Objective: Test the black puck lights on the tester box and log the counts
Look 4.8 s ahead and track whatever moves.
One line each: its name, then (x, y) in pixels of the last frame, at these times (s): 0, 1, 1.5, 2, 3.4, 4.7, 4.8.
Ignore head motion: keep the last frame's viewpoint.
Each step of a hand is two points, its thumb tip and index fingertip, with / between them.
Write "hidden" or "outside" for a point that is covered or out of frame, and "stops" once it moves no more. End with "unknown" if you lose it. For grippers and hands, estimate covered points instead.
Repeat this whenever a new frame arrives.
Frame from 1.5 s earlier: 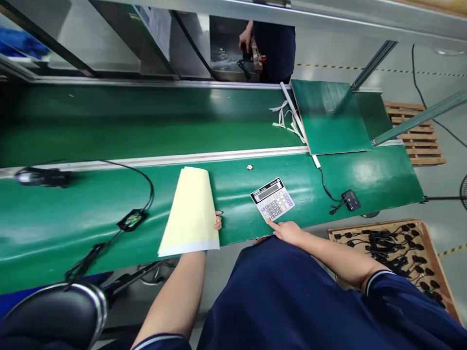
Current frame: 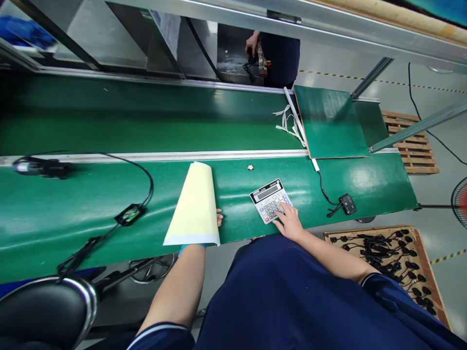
right hand: (275, 222)/(275, 213) (275, 230)/(269, 219) (275, 230)/(268, 219) (274, 229)/(267, 218) (283, 204)/(284, 196) (279, 209)/(281, 197) (280, 213)/(280, 203)

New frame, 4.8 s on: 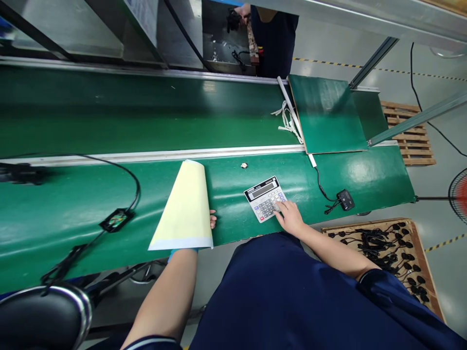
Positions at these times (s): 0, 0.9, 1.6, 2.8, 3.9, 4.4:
right hand: (275, 212)/(276, 202) (271, 220)/(269, 209) (271, 220)/(270, 209) (279, 215)/(275, 202) (285, 223)/(283, 206) (288, 224)/(284, 208)

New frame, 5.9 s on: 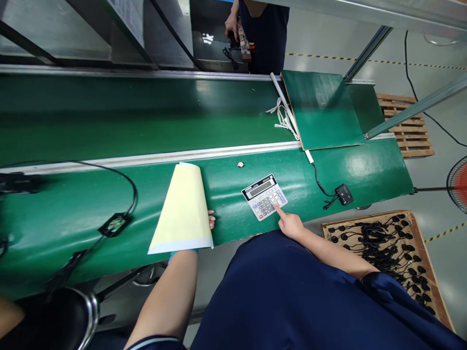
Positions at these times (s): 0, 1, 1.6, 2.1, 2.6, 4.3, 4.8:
right hand: (282, 220)/(277, 204) (280, 221)/(274, 205) (274, 227)/(262, 217) (275, 226)/(264, 218) (273, 227)/(260, 217) (280, 214)/(278, 204) (272, 220)/(265, 209)

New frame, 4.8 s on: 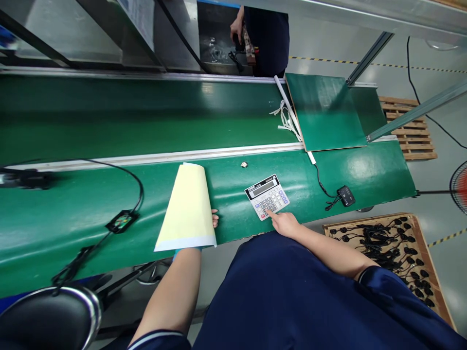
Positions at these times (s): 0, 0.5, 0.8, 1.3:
right hand: (274, 220)/(268, 209) (284, 216)/(280, 204) stops

